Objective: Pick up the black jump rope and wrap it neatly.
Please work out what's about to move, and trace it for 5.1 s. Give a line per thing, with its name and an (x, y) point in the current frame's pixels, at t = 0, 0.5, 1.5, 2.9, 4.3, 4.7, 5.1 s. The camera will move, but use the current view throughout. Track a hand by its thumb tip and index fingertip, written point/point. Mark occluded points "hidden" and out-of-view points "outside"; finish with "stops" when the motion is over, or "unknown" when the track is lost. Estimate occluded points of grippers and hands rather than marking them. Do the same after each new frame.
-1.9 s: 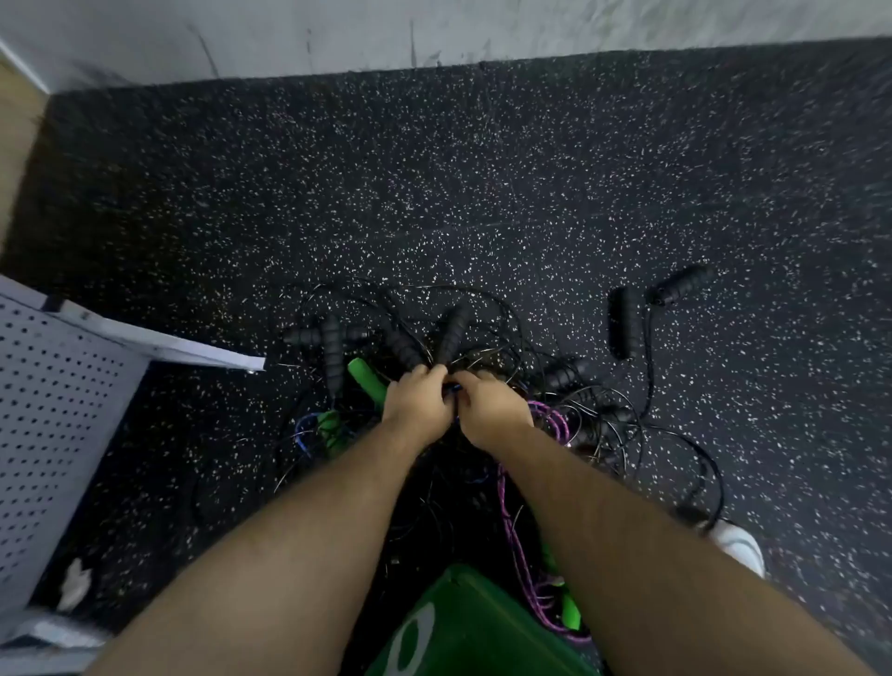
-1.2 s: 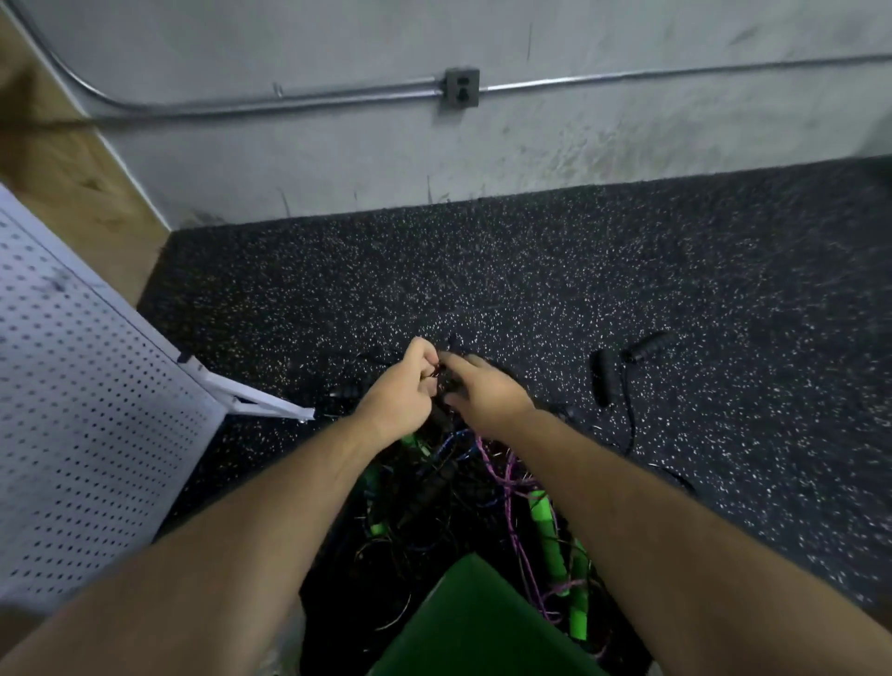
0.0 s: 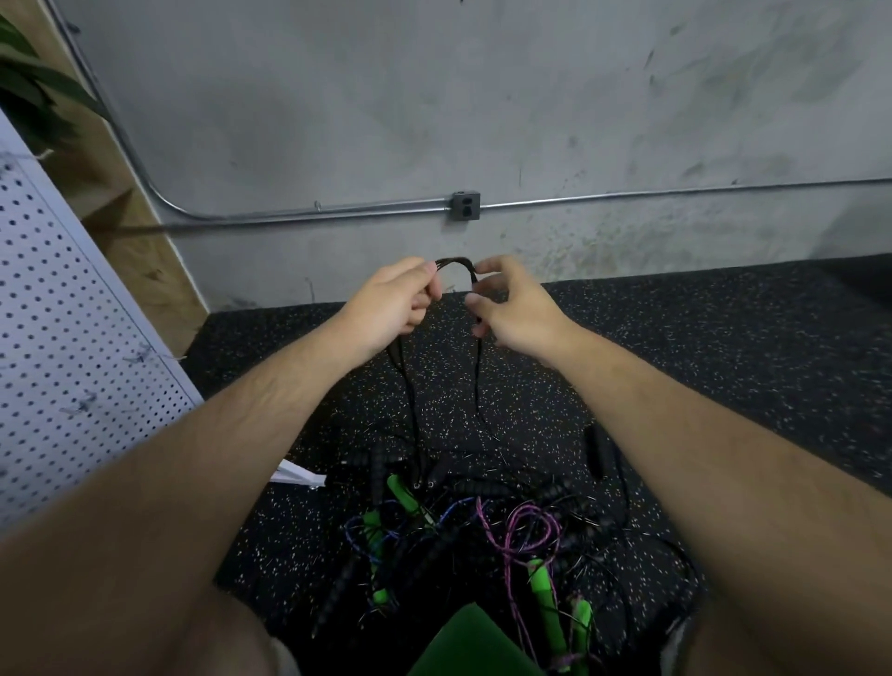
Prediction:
black jump rope with foam handles: (439, 362) (442, 359) (459, 379) (455, 354) (452, 360) (467, 368) (467, 366)
left hand: (426, 264)/(433, 293) (427, 234)/(447, 257) (439, 245)/(458, 245) (454, 304)/(458, 312) (426, 383)/(424, 330) (434, 394)/(449, 322) (460, 390)/(465, 319)
right hand: (469, 294)/(483, 275) (417, 343)/(421, 344) (451, 306)/(451, 315) (440, 275)/(454, 297) (482, 393)/(482, 331) (490, 396)/(484, 342) (479, 386)/(484, 319)

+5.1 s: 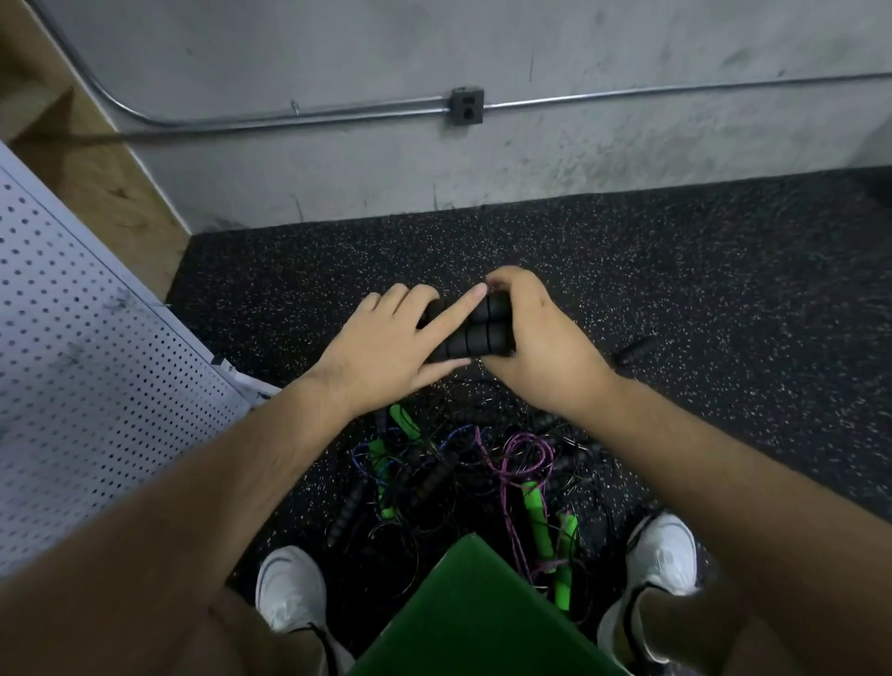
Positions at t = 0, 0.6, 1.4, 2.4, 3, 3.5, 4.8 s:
black jump rope with foam handles: (471, 328) (438, 239) (437, 305) (443, 296) (415, 309) (472, 336) (469, 333)
left hand: (464, 353)/(470, 277) (444, 282)/(464, 194) (436, 343)/(434, 252) (436, 325)/(423, 252) (394, 328)/(395, 265) (453, 353)/(455, 282) (442, 359)/(455, 288)
right hand: (484, 348)/(491, 274) (388, 326)/(391, 351) (461, 302)/(476, 300) (469, 295)/(446, 304) (441, 341)/(455, 354) (474, 281)/(472, 292) (470, 284)/(474, 285)

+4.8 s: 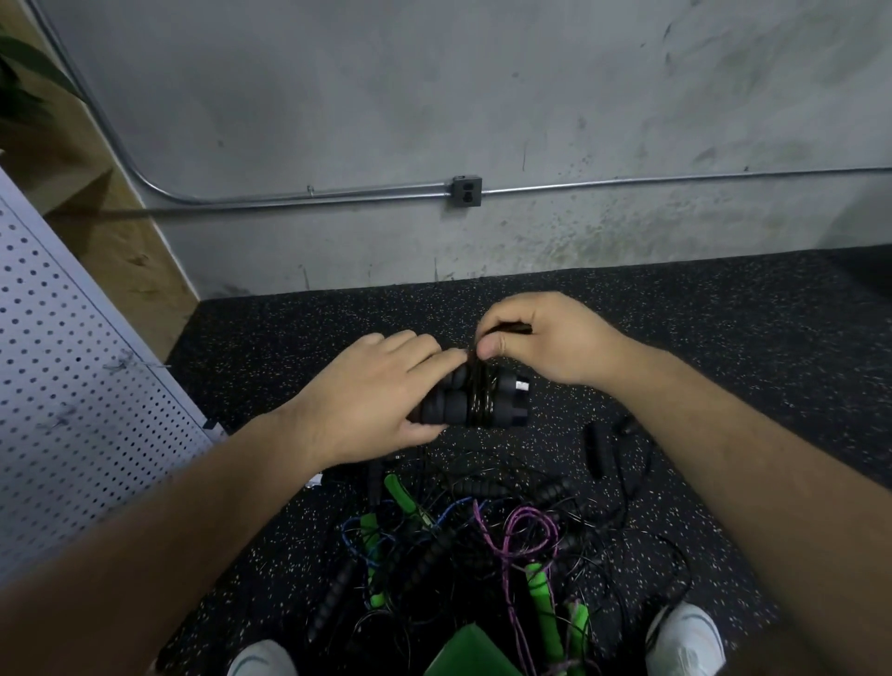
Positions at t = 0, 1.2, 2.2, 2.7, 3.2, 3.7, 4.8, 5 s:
black jump rope with foam handles: (468, 396) (437, 374) (430, 355) (479, 410) (444, 351) (457, 404) (446, 378) (438, 390)
left hand: (441, 422)/(454, 351) (395, 397)/(424, 329) (412, 389)/(415, 317) (465, 443)/(476, 361) (426, 381)/(418, 307) (442, 434)/(456, 366) (410, 400)/(431, 337) (418, 407)/(445, 355)
right hand: (470, 348)/(474, 348) (466, 355)/(466, 360) (420, 440)/(440, 466) (492, 341)/(497, 344) (432, 419)/(432, 449) (485, 331)/(483, 338) (439, 467)/(463, 483) (448, 393)/(457, 394)

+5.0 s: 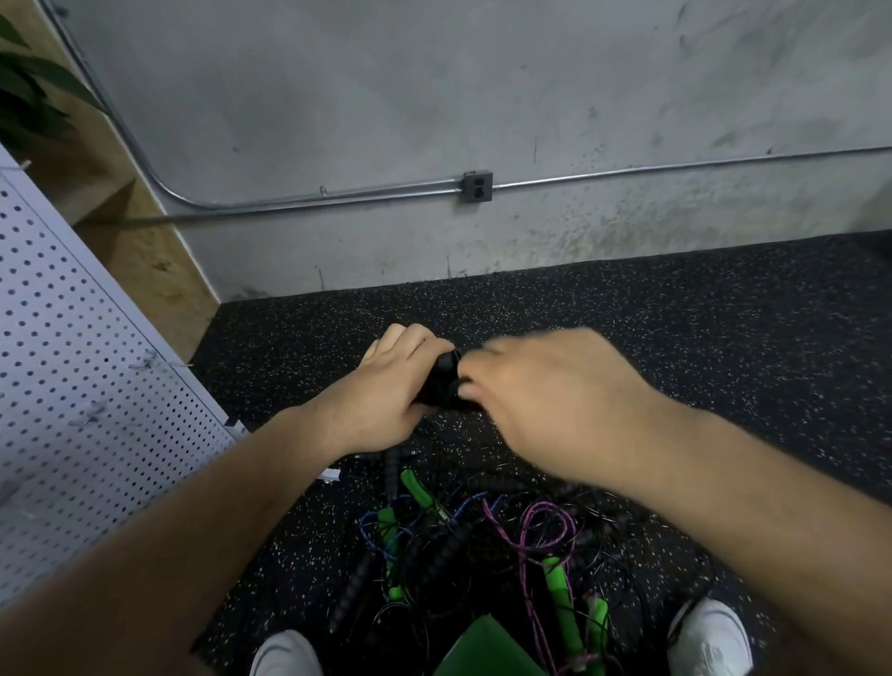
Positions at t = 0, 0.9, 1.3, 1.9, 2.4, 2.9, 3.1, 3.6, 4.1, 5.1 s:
black jump rope with foam handles: (446, 382) (455, 320) (422, 286) (423, 291) (444, 293) (451, 285) (440, 284) (447, 282) stops
left hand: (428, 400)/(454, 348) (455, 360)/(425, 291) (414, 308)/(422, 254) (409, 303)/(427, 270) (421, 307)/(444, 273) (456, 315)/(452, 274) (438, 309)/(434, 265) (447, 308)/(444, 266) (447, 313)/(447, 270) (435, 352)/(448, 268)
right hand: (453, 383)/(463, 384) (445, 385)/(443, 405) (407, 432)/(418, 343) (447, 346)/(478, 335) (470, 293)/(454, 279) (449, 341)/(460, 293) (457, 348)/(453, 284) (457, 342)/(453, 285) (477, 333)/(483, 319) (457, 337)/(441, 329)

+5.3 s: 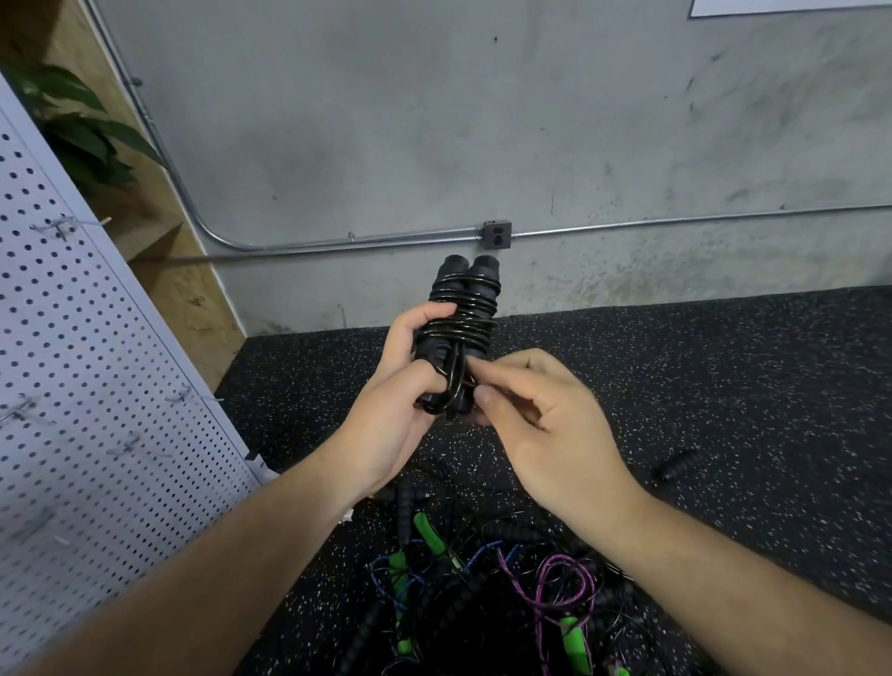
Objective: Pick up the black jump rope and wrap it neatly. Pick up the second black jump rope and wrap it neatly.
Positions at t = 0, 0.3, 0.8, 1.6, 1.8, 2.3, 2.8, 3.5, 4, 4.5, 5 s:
black jump rope with foam handles: (459, 332) (468, 356) (493, 406) (496, 416) (466, 392) (382, 402) (319, 489) (314, 559) (302, 539) stops
black jump rope with foam handles: (456, 608) (456, 608) (456, 608) (456, 608) (456, 608) (456, 608) (456, 608) (456, 608) (456, 608) (449, 608) (446, 581)
left hand: (452, 391)/(467, 316) (455, 404)/(484, 336) (472, 399)/(473, 378) (453, 396)/(465, 370) (421, 382)/(431, 356) (360, 437)/(369, 362) (287, 511)/(301, 465) (308, 563)/(307, 528) (419, 565)/(418, 537) (439, 582)/(433, 583) (442, 538)/(439, 548)
right hand: (482, 391)/(466, 365) (490, 390)/(477, 369) (499, 369)/(501, 374) (502, 350)/(501, 338) (477, 400)/(473, 340) (390, 429)/(386, 365) (322, 515)/(316, 468) (316, 560)/(315, 527) (422, 561)/(418, 535) (470, 607)/(465, 579) (461, 564)/(461, 552)

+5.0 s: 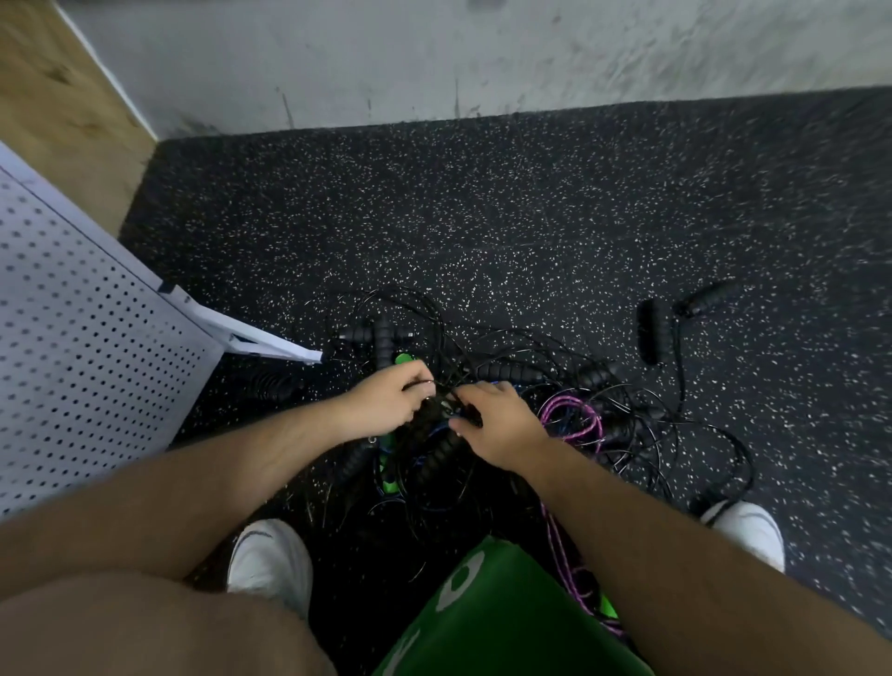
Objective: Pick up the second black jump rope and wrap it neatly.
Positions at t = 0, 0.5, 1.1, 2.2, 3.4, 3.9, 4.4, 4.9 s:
black jump rope with foam handles: (439, 432) (488, 332) (573, 281) (666, 184) (598, 210) (561, 163) (528, 214) (516, 184)
left hand: (432, 384)/(429, 396) (467, 233)/(466, 269) (490, 50)/(494, 119) (647, 182)/(630, 172) (576, 155)/(596, 170) outside (539, 134)/(552, 157) outside
right hand: (456, 413)/(456, 399) (520, 248)/(529, 279) (582, 277)/(565, 270) (707, 112)/(672, 125) outside/(598, 7) (519, 107)/(510, 131) outside (512, 16)/(533, 74)

